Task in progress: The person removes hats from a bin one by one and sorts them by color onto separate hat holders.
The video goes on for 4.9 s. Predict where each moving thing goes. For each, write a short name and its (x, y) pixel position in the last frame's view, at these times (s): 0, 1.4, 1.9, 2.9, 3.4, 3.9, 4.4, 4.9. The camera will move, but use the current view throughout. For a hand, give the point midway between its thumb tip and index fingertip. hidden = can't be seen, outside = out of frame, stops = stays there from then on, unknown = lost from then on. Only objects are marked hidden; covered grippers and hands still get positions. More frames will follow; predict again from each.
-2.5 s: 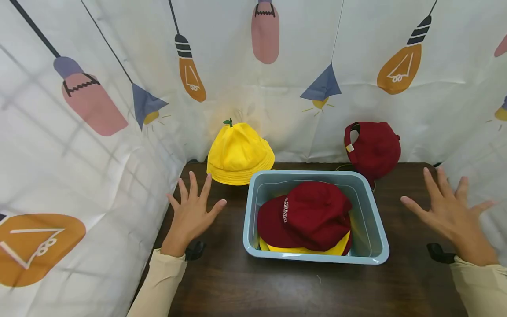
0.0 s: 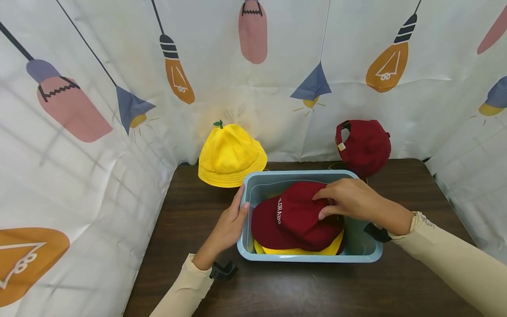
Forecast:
dark red baseball cap: (301, 217) (302, 213) (303, 215) (310, 202) (331, 186) (356, 154) (391, 110) (425, 91)
right hand: (310, 212) (308, 199) (308, 201) (313, 181) (324, 162) (361, 120) (424, 65) (467, 42)

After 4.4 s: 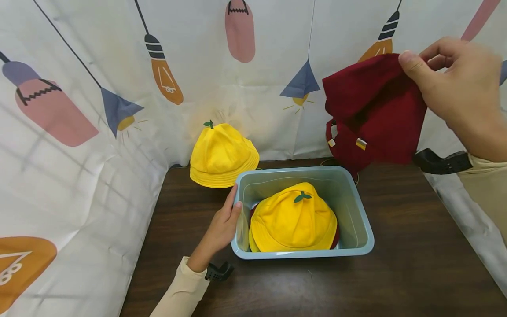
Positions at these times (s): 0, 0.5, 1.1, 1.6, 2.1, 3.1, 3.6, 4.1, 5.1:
dark red baseball cap: (376, 106) (408, 87) (389, 97) (374, 113) (364, 124) (359, 134) (359, 137) stops
right hand: (406, 61) (446, 37) (420, 61) (396, 74) (381, 87) (374, 109) (379, 108) (387, 113) (392, 114)

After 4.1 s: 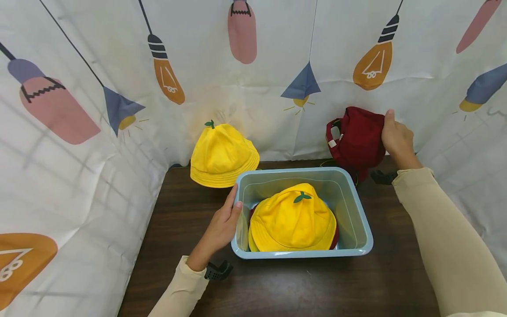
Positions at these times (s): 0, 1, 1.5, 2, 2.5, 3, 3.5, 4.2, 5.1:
left hand: (231, 195) (231, 194) (235, 188) (285, 131) (325, 116) (337, 122) (338, 124) (332, 118) (309, 141)
right hand: (387, 115) (391, 116) (408, 111) unknown

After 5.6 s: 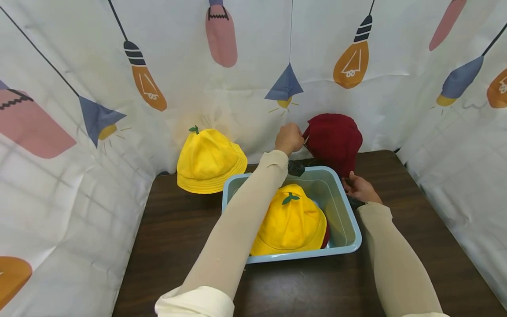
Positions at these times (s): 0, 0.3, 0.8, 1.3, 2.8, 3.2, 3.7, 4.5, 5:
yellow bucket hat with green sprout: (291, 220) (291, 220) (291, 220) (291, 220) (291, 220) (274, 223) (275, 224) (273, 220) (272, 206)
left hand: (292, 140) (292, 139) (288, 129) (256, 121) (218, 202) stops

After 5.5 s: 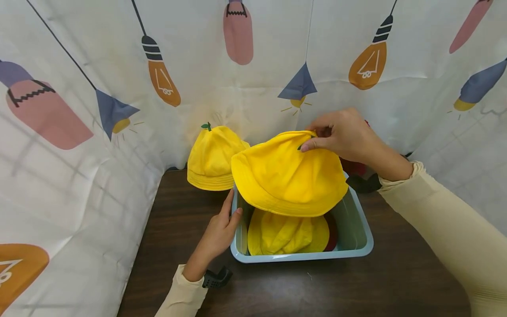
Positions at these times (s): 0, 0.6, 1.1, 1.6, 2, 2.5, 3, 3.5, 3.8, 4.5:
yellow bucket hat with green sprout: (289, 174) (266, 132) (235, 114) (216, 124) (210, 141) (213, 156) (216, 154) stops
left hand: (228, 199) (228, 200) (229, 201) (229, 201) (229, 201) (229, 200) (226, 198) (162, 167) (145, 156) (162, 158)
right hand: (298, 144) (271, 97) (231, 79) (204, 95) (198, 114) (199, 131) (205, 118) (250, 109) (257, 122) (252, 143)

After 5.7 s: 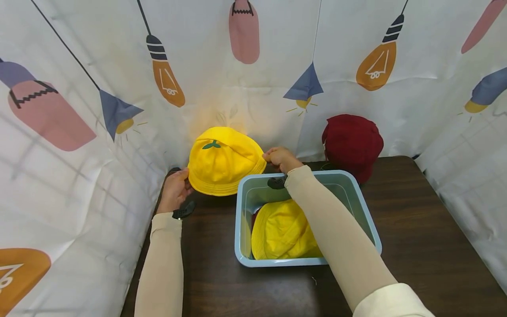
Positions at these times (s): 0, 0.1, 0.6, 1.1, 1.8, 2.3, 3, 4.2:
lemon yellow brimmed hat: (286, 232) (286, 232) (286, 232) (286, 232) (286, 232) (286, 232) (291, 230) (299, 221)
left hand: (180, 170) (181, 170) (176, 168) (164, 155) (209, 187) (231, 203) stops
right hand: (256, 158) (256, 158) (259, 150) (261, 126) (280, 175) (291, 204) (299, 221) (304, 198)

